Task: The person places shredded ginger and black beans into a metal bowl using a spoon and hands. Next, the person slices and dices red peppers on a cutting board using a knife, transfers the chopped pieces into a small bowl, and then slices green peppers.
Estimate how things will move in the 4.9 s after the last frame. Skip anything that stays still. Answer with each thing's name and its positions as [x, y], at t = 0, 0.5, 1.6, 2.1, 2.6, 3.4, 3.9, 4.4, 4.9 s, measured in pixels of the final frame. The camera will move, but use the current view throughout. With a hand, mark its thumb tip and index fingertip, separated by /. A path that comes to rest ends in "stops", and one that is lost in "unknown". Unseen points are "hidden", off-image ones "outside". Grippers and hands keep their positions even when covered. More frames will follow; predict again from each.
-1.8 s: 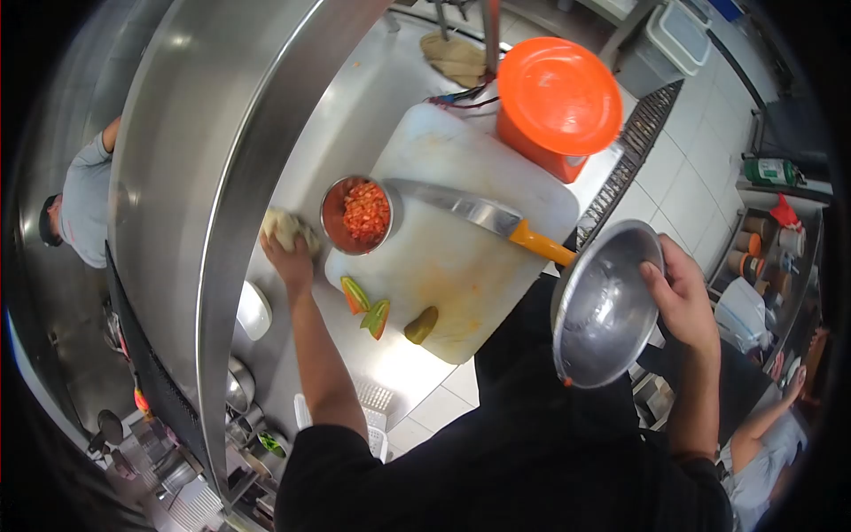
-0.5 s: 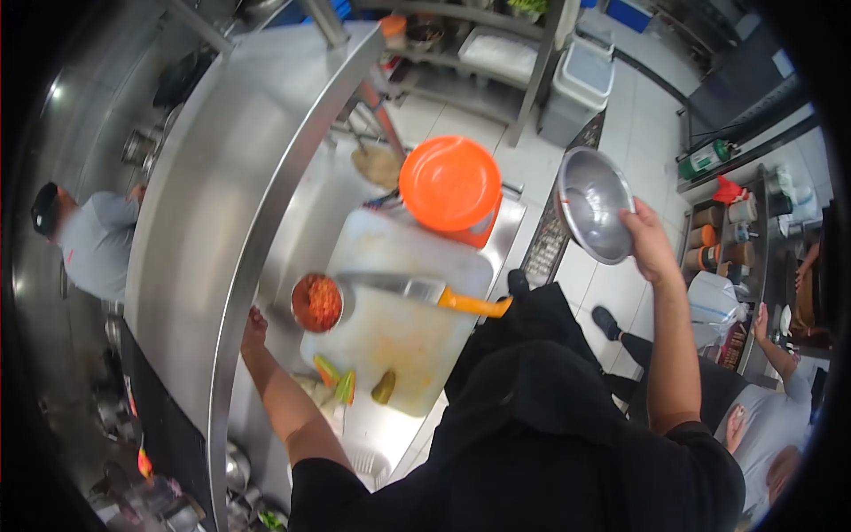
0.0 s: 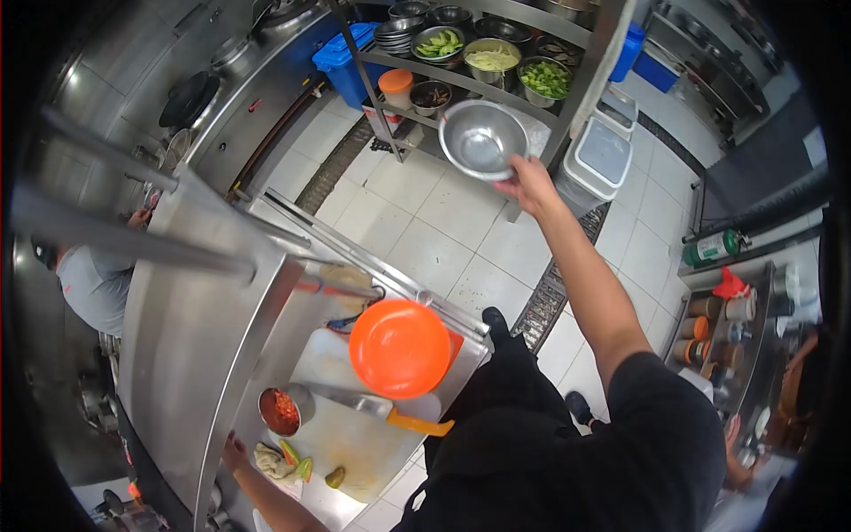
empty steel mixing bowl: [483, 140] [419, 20] [393, 37] stops
knife with orange handle: [376, 407] [376, 407] [376, 407] [372, 399] [403, 392] [423, 406] [403, 422] [398, 427] [389, 416]
small steel cup of diced red peppers: [285, 410] [285, 410] [285, 410] [285, 410] [285, 410] [253, 409] [241, 435] stops
olive-green pickled pepper: [335, 476] [335, 476] [335, 476] [335, 476] [345, 472] [371, 443] [371, 443] [374, 443] [378, 444]
left hand: [214, 427]/[224, 427] [361, 530]/[365, 529] [298, 495]/[300, 497] [309, 505]/[302, 504] [345, 483]/[336, 473] [273, 439]/[267, 436] [286, 458]/[274, 453] [369, 445]/[357, 436] [370, 443]/[359, 433]
right hand: [507, 158]/[507, 156] [425, 32]/[424, 36] [535, 269]/[537, 265] [388, 461]/[372, 443] [415, 441]/[418, 429] [430, 450]/[441, 438] [415, 467]/[425, 457] [406, 472]/[417, 461] [398, 460]/[409, 449]

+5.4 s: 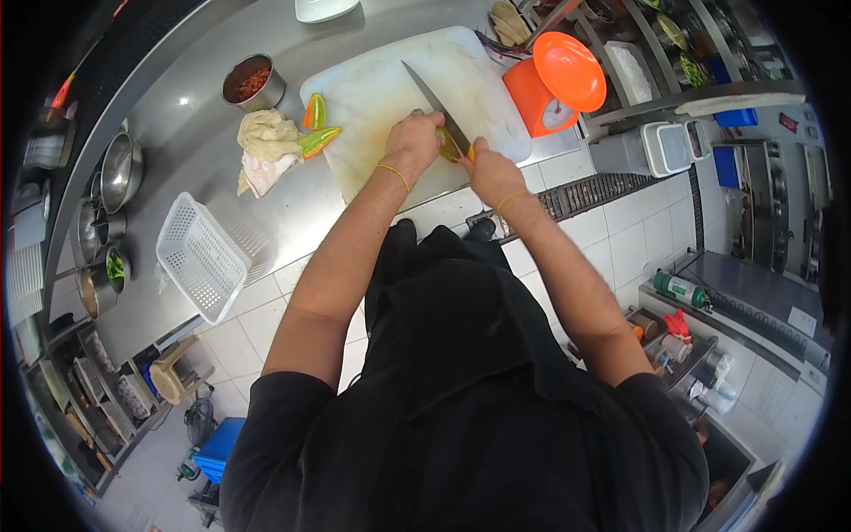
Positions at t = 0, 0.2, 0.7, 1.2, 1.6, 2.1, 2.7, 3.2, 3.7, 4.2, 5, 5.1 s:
knife with orange handle: [457, 134] [468, 154] [456, 152] [447, 141] [457, 142] [454, 151] [444, 114] [453, 105] [440, 106] [426, 109] [425, 129] [425, 132]
left hand: [439, 143]/[437, 127] [440, 141]/[435, 127] [434, 147]/[434, 134] [436, 142]/[434, 118] [443, 145]/[455, 115] [434, 150]/[452, 120] [438, 150]/[450, 130] [437, 152]/[441, 138] [430, 145]/[432, 141] [431, 145]/[442, 122] [425, 143]/[425, 131] [422, 146]/[419, 133]
right hand: [465, 160]/[481, 156] [477, 183]/[494, 179] [465, 188]/[483, 184] [453, 173]/[467, 169] [452, 176]/[470, 170] [499, 293]/[510, 296] [391, 304]/[395, 305] [395, 319]/[398, 321] [392, 315]/[394, 316] [397, 271]/[398, 273] [399, 129]/[401, 121] [396, 118]/[398, 112]

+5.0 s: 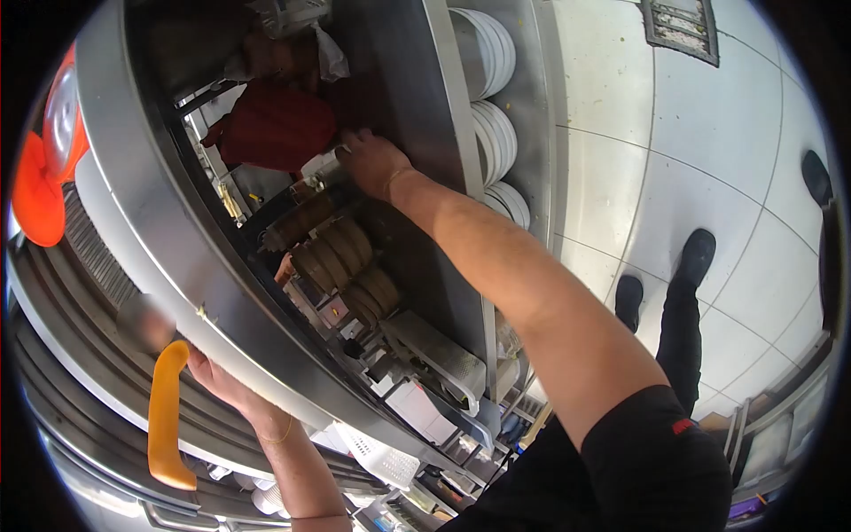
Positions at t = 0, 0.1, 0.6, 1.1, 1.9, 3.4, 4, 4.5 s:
knife with orange handle: [172, 362] [172, 367] [167, 358] [196, 309] hidden [176, 343] [180, 333] [175, 324]
olive-green pickled pepper: hidden hidden hidden [181, 278] hidden [162, 328] [153, 310] [149, 307]
thin green pepper strip: hidden hidden hidden [476, 305] [511, 483] hidden hidden hidden
left hand: [205, 326]/[199, 310] [207, 336]/[203, 321] [213, 329]/[195, 305] [196, 316]/[167, 298] [195, 333]/[153, 312] [202, 342]/[157, 316] [205, 337]/[166, 300] [202, 339]/[164, 298]
right hand: [356, 163]/[348, 154] [348, 156]/[342, 149] [365, 171]/[356, 165] [493, 326]/[489, 308] [528, 509]/[534, 492] unknown

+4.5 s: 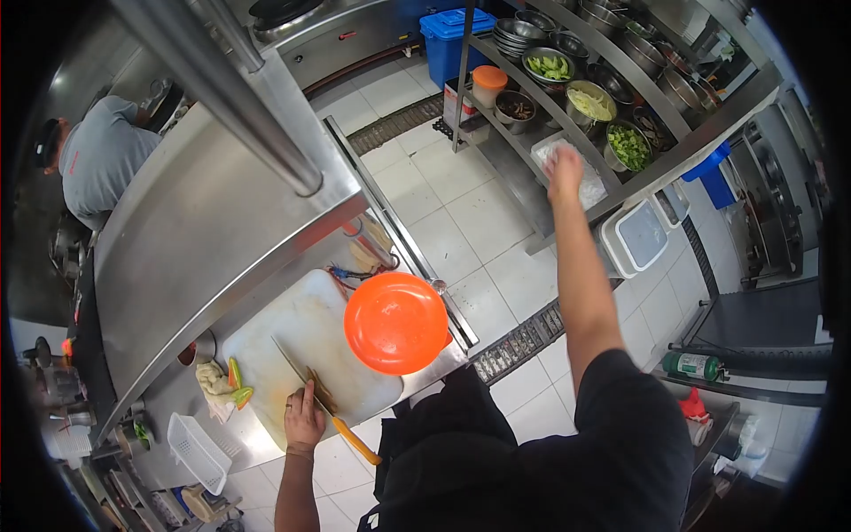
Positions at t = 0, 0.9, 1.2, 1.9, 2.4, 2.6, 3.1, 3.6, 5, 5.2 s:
knife with orange handle: [326, 407] [313, 408] [311, 413] [310, 407] [313, 416] [315, 407] [304, 400] [329, 412] [316, 422] [311, 402]
olive-green pickled pepper: [320, 392] [306, 407] [313, 402] [313, 399] stops
green and orange pepper piece: [242, 396] [242, 396] [242, 396] [242, 396] [242, 396] [242, 396] [242, 396] [241, 397] [315, 395] [315, 396]
left hand: [314, 410]/[308, 380] [303, 413]/[293, 392] [305, 405]/[305, 397] [304, 399]/[304, 394] [303, 400]/[305, 397] [303, 398]/[304, 396] [301, 406]/[305, 402] [244, 421]/[234, 411] [301, 405]/[298, 394] [301, 406]/[297, 395]
right hand: [559, 146]/[557, 147] [328, 430]/[340, 421] [327, 434]/[338, 425] [323, 429]/[335, 420] [326, 439]/[337, 429] [328, 430]/[341, 422] [314, 420]/[326, 408] [341, 435]/[357, 425] [331, 446]/[342, 437] [326, 426]/[337, 417]

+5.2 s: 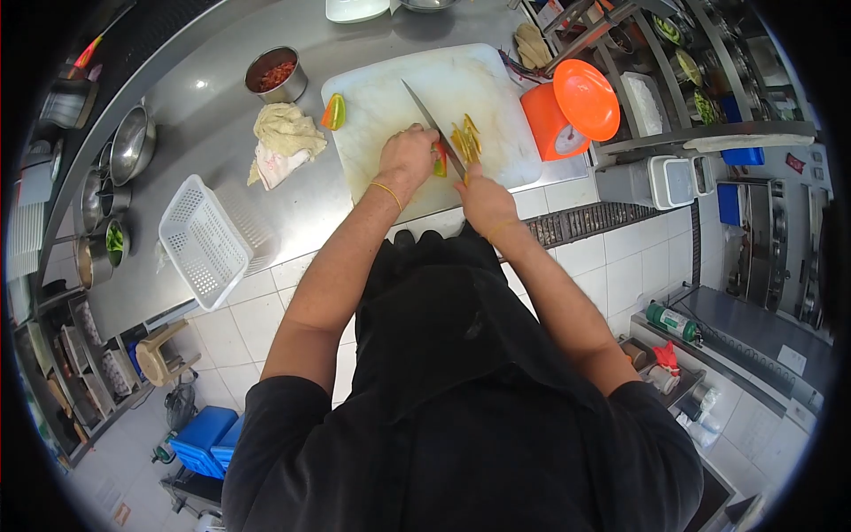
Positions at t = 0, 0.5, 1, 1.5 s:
right hand: [460, 186]/[475, 180] [448, 173]/[466, 167] [447, 172]/[465, 163] [447, 190]/[465, 182]

